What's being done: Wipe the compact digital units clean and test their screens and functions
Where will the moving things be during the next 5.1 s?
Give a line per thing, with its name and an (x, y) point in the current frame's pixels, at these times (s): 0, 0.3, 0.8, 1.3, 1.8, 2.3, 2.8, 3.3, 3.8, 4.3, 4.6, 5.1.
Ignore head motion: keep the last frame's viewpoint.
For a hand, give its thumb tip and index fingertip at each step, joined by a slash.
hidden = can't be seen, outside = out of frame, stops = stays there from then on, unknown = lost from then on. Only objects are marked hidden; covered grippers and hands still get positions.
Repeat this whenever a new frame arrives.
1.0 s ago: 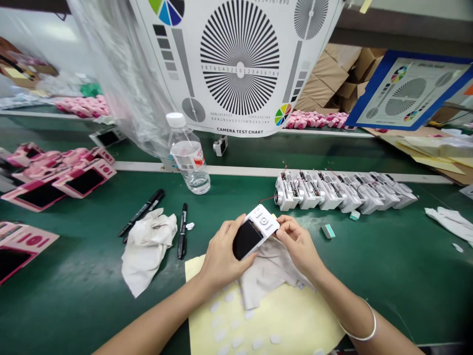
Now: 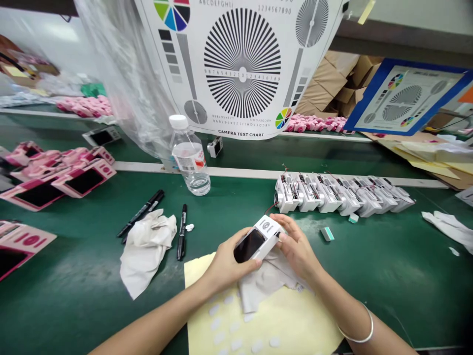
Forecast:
white compact digital camera: (258, 242) (255, 235) (256, 235) (256, 236) (260, 244) (260, 246) (264, 248) (267, 253) (267, 258) stops
left hand: (259, 259)/(257, 230) (252, 252)/(246, 218) (252, 252)/(248, 218) (251, 253)/(246, 218) (260, 263)/(260, 233) (263, 266)/(262, 237) (257, 269)/(251, 223) (260, 271)/(258, 234) (260, 288)/(260, 234) (262, 283)/(260, 238) (261, 282)/(261, 239) (259, 277)/(260, 239)
right hand: (279, 233)/(275, 219) (276, 233)/(278, 239) (276, 233)/(280, 242) (276, 232)/(280, 241) (280, 238)/(272, 219) (277, 238)/(271, 224) (288, 234)/(272, 220) (289, 229)/(276, 232) (288, 221)/(273, 240) (283, 221)/(273, 241) (279, 222)/(271, 241) (285, 223)/(271, 236)

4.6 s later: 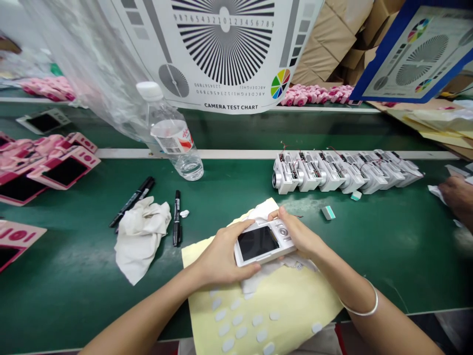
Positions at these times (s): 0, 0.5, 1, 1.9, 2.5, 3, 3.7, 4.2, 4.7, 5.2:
white compact digital camera: (265, 242) (264, 240) (262, 234) (259, 222) (257, 221) (243, 216) (234, 268) (234, 268) (191, 218) (221, 211)
white wiping cloth: (272, 269) (272, 269) (258, 246) (291, 219) (270, 225) (279, 227) (235, 240) (240, 244) (261, 236) (263, 247)
right hand: (276, 204)/(269, 224) (282, 205)/(269, 218) (275, 229)/(268, 229) (298, 197)/(297, 201) (263, 225)/(263, 227) (284, 205)/(284, 207) (236, 233)/(222, 225) (247, 233)/(236, 227) (273, 194)/(271, 200) (272, 207)/(263, 216)

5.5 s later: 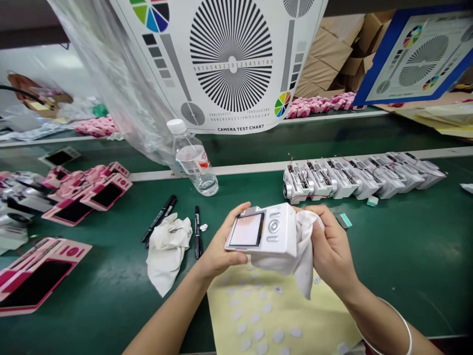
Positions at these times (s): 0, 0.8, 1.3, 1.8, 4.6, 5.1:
white compact digital camera: (262, 233) (267, 234) (260, 230) (258, 258) (272, 234) (272, 234)
white wiping cloth: (302, 248) (302, 263) (299, 234) (278, 243) hidden (308, 229)
clear plastic bottle with white cap: (194, 161) (194, 161) (194, 161) (194, 161) (193, 161) (240, 182)
left hand: (248, 260)/(249, 205) (256, 247)/(246, 217) (258, 242)/(240, 213) (271, 260)/(259, 227) (216, 180)/(174, 157) (234, 190)/(242, 174)
right hand: (309, 216)/(299, 218) (289, 215)/(287, 214) (289, 221)/(290, 220) (268, 230)/(271, 228) unknown

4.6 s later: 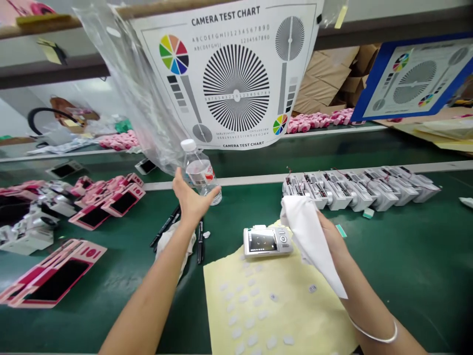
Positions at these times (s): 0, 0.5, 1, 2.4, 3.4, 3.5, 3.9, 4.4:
white compact digital camera: (268, 242) (268, 242) (268, 242) (266, 258) (270, 257) (269, 254) (263, 244) (262, 247)
white wiping cloth: hidden (301, 238) (308, 239) (287, 258) (305, 224) (303, 224) (292, 224) (291, 243)
clear plastic bottle with white cap: (201, 175) (242, 193) (245, 195) (214, 175) stops
left hand: (221, 191)/(186, 171) (235, 201)/(243, 186) (235, 203)/(250, 188) (263, 269)/(268, 246) (258, 266)/(262, 243) (258, 264)/(259, 239) (253, 256)/(250, 232) (254, 259)/(252, 233)

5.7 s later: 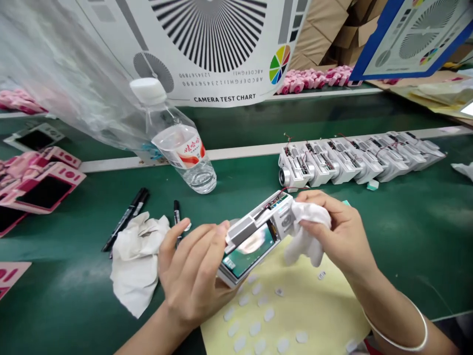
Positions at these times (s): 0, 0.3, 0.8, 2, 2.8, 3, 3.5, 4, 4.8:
white compact digital camera: (256, 240) (264, 248) (265, 248) (286, 240) (275, 251) stops
white wiping cloth: (308, 231) (303, 235) (307, 232) (321, 221) stops
left hand: (250, 258)/(234, 230) (249, 265)/(249, 238) (249, 263)/(256, 236) (273, 258)/(262, 217) (267, 273)/(258, 229) (268, 273)/(260, 228) (263, 264)/(260, 226) stops
right hand: (296, 216)/(298, 215) (286, 221)/(298, 220) (293, 223)/(297, 221) (311, 240)/(300, 200) (300, 248)/(293, 222) (301, 247)/(293, 222) (298, 256)/(291, 223) (298, 247)/(290, 222) (297, 245)/(291, 224)

